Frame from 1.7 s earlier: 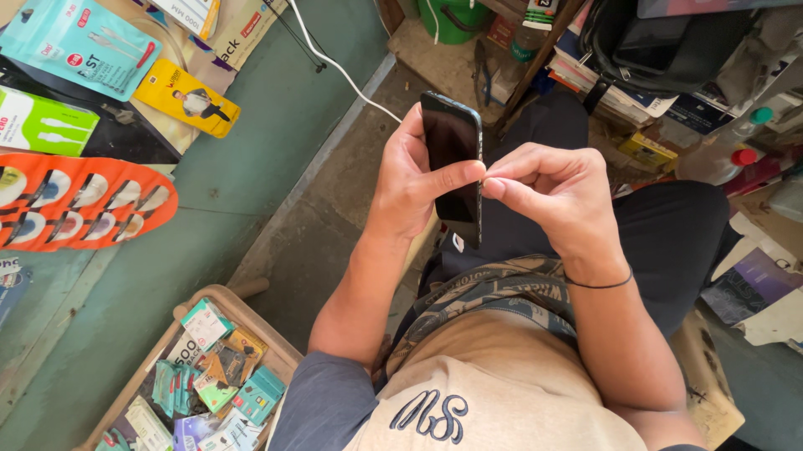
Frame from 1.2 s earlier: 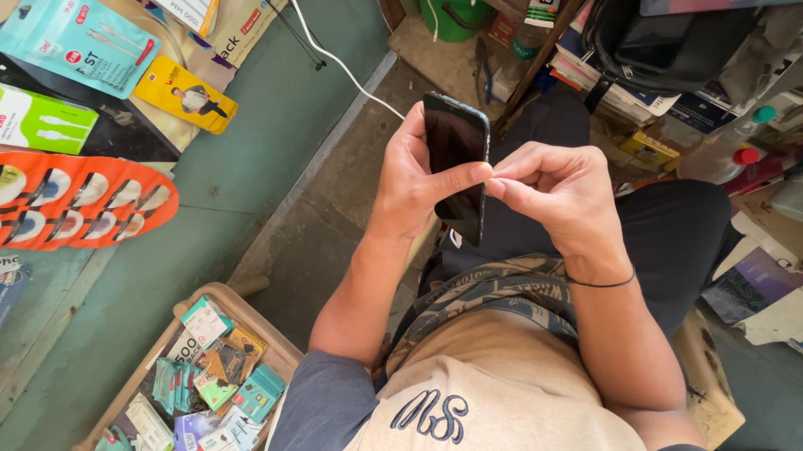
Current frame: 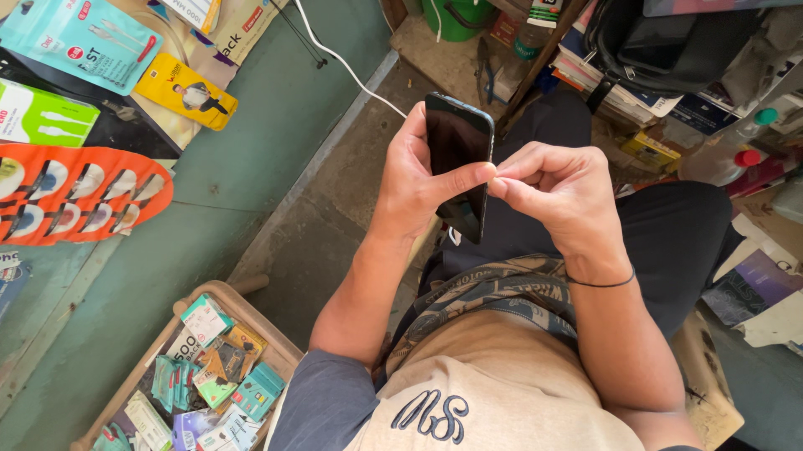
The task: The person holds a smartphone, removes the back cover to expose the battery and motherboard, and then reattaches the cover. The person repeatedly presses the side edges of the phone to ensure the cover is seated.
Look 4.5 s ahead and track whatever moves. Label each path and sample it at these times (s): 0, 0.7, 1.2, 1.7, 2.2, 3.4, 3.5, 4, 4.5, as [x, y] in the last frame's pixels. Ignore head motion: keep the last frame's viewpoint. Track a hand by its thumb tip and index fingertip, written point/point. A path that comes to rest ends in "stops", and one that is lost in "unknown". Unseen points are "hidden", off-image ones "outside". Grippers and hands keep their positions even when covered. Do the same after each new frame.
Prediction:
black smartphone with exposed back: [459, 167] [460, 161] [469, 153] [472, 154] [474, 154] [474, 154] [474, 154] [462, 154] [456, 152]
left hand: [489, 173]/[466, 122] [491, 151]/[466, 115] [502, 141]/[463, 113] [503, 144]/[463, 113] [505, 146]/[462, 116] [505, 147]/[463, 116] [504, 147]/[464, 116] [489, 143]/[471, 109] [481, 140]/[463, 104]
right hand: [496, 186]/[500, 178] [501, 162]/[499, 160] [494, 146]/[493, 147] [494, 145]/[494, 147] [494, 147]/[494, 147] [495, 148]/[495, 148] [495, 148]/[495, 148] [502, 154]/[497, 151] [495, 161]/[493, 153]

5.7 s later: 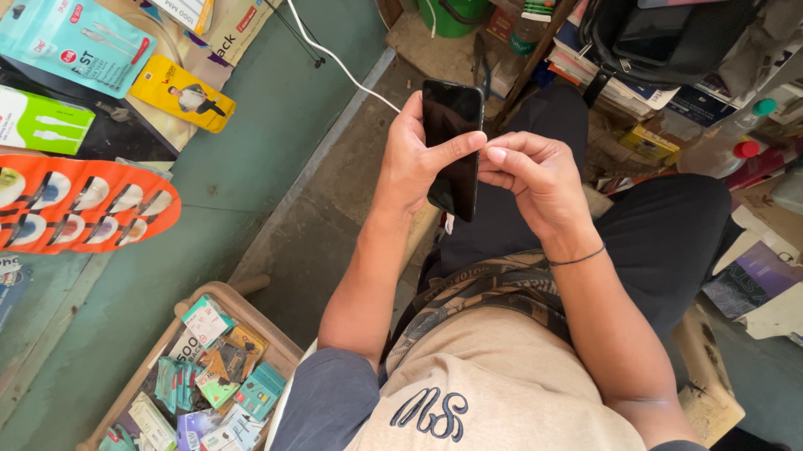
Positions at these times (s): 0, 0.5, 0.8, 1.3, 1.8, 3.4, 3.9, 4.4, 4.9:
black smartphone with exposed back: [453, 150] [453, 152] [458, 154] [464, 154] [466, 155] [467, 160] [465, 161] [463, 159] [466, 167]
left hand: [478, 139]/[457, 104] [480, 143]/[459, 104] [485, 149]/[465, 109] [490, 150]/[471, 110] [492, 153]/[474, 111] [486, 154]/[475, 112] [486, 153]/[472, 114] [483, 154]/[472, 112] [472, 158]/[474, 126]
right hand: [498, 150]/[489, 147] [498, 153]/[489, 151] [503, 155]/[495, 158] [491, 171]/[492, 157] [495, 170]/[494, 160] [501, 160]/[497, 153] [495, 166]/[498, 158] [492, 172]/[494, 157] [492, 171]/[490, 165]

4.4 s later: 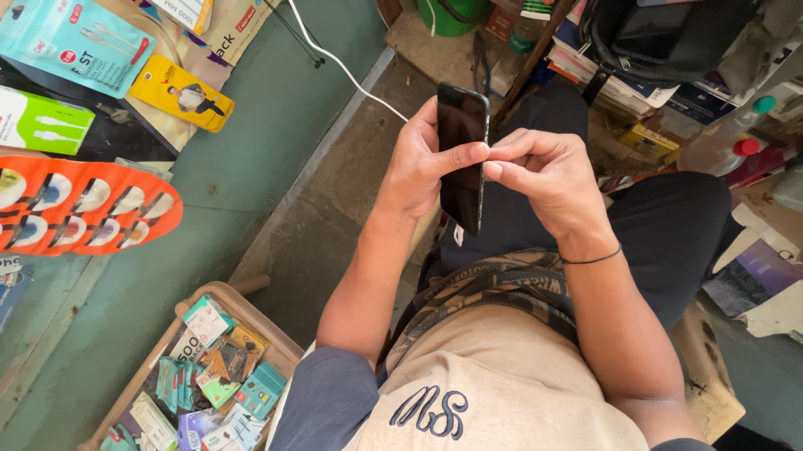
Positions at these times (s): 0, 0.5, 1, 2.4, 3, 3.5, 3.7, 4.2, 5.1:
black smartphone with exposed back: [463, 158] [466, 166] [469, 169] [453, 174] [441, 169] [438, 167] [441, 168] [443, 167] [438, 181]
left hand: [483, 152]/[471, 111] [472, 157]/[474, 124] [474, 162]/[477, 129] [437, 167]/[462, 131] [396, 158]/[466, 129] [379, 132]/[494, 103] [380, 129]/[498, 113] [379, 125]/[504, 113] [369, 152]/[517, 135]
right hand: [491, 171]/[494, 155] [491, 170]/[489, 163] [491, 173]/[495, 171] [475, 184]/[477, 174] [447, 193]/[445, 175] [453, 188]/[450, 157] [448, 188]/[448, 147] [445, 186]/[453, 143] [450, 202]/[459, 164]

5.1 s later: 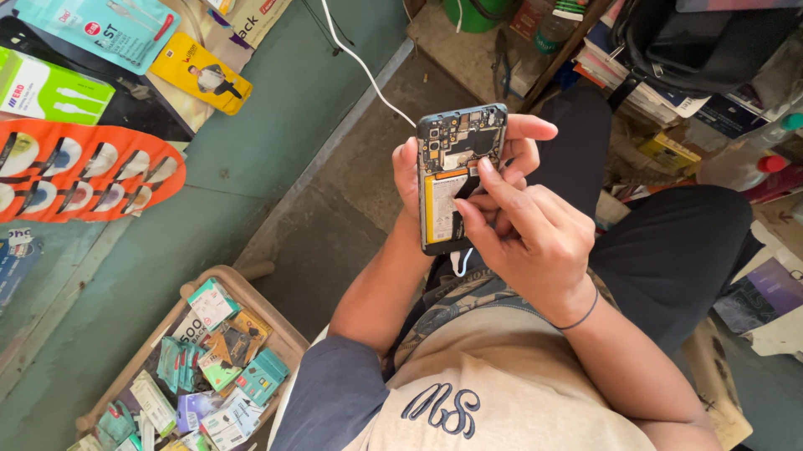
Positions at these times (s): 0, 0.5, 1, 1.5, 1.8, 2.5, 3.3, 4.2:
black smartphone with exposed back: [460, 179] [462, 182] [464, 182] [466, 181] [464, 179] [460, 173] [462, 165] [449, 155]
left hand: [394, 145]/[543, 137] [394, 150]/[551, 142] [401, 156]/[547, 133] [406, 156]/[546, 142] [398, 152]/[549, 144] [392, 131]/[542, 122] [397, 109]/[538, 106] [379, 93]/[499, 68]
right hand: [468, 201]/[482, 163] [471, 204]/[485, 168] [438, 226]/[462, 145] [437, 221]/[465, 140] [438, 222]/[461, 149] [462, 205]/[487, 159] [495, 181]/[482, 137] [497, 225]/[499, 226]

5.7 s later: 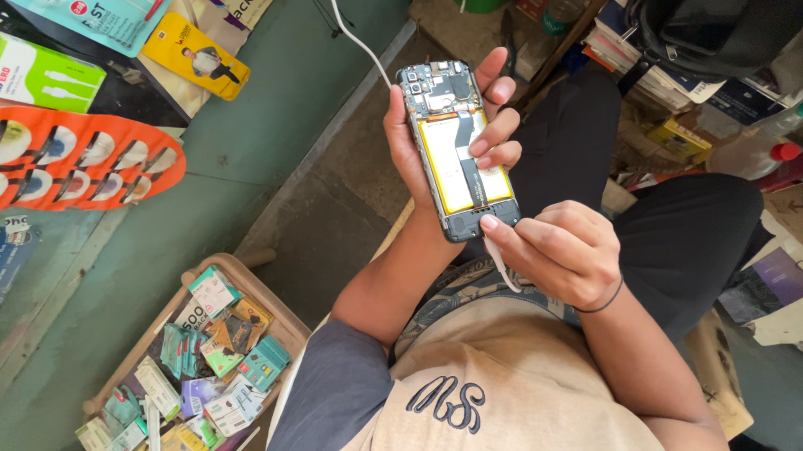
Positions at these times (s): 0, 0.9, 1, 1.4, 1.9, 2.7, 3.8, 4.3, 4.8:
left hand: [390, 86]/[501, 63] [388, 84]/[513, 59] [390, 85]/[516, 60] [381, 82]/[510, 54] [379, 81]/[507, 52] [373, 83]/[509, 51] [378, 92]/[515, 45] [380, 93]/[520, 50] [390, 94]/[538, 75]
right hand: [498, 226]/[488, 220] [491, 238]/[490, 232] [490, 242]/[490, 235] [500, 221]/[522, 221] [512, 230]/[507, 232] [503, 239]/[498, 238] [472, 184]/[483, 149] [470, 185]/[495, 156] [473, 188]/[489, 172]

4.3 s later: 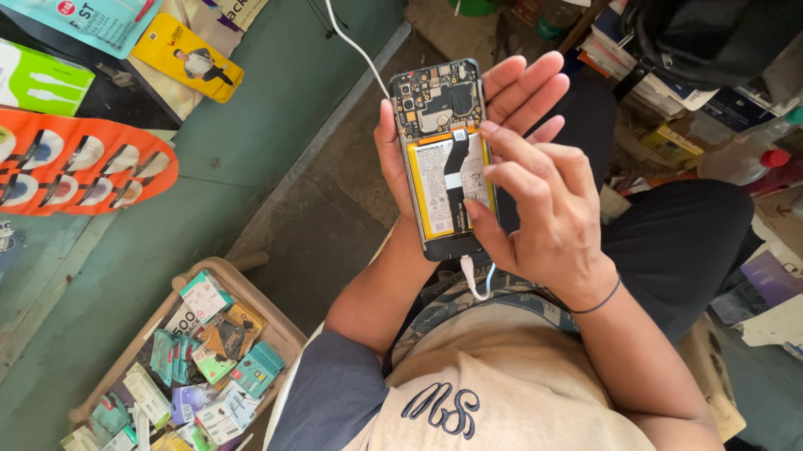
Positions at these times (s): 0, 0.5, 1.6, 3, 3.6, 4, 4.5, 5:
black smartphone with exposed back: [444, 159] [451, 165] [463, 173] [484, 184] [485, 186] [483, 186] [489, 189] [495, 190]
left hand: [379, 99]/[520, 57] [389, 99]/[538, 82] [409, 104]/[550, 99] [435, 118]/[580, 120] [435, 121]/[582, 126] [432, 133]/[559, 136] [446, 132]/[531, 137] [456, 135]/[533, 138]
right hand: [470, 191]/[495, 163] [473, 194]/[489, 180] [485, 190]/[504, 176] [465, 212]/[470, 203] [464, 215]/[472, 206] [484, 199]/[494, 188] [528, 167]/[511, 123] [532, 171]/[517, 130]

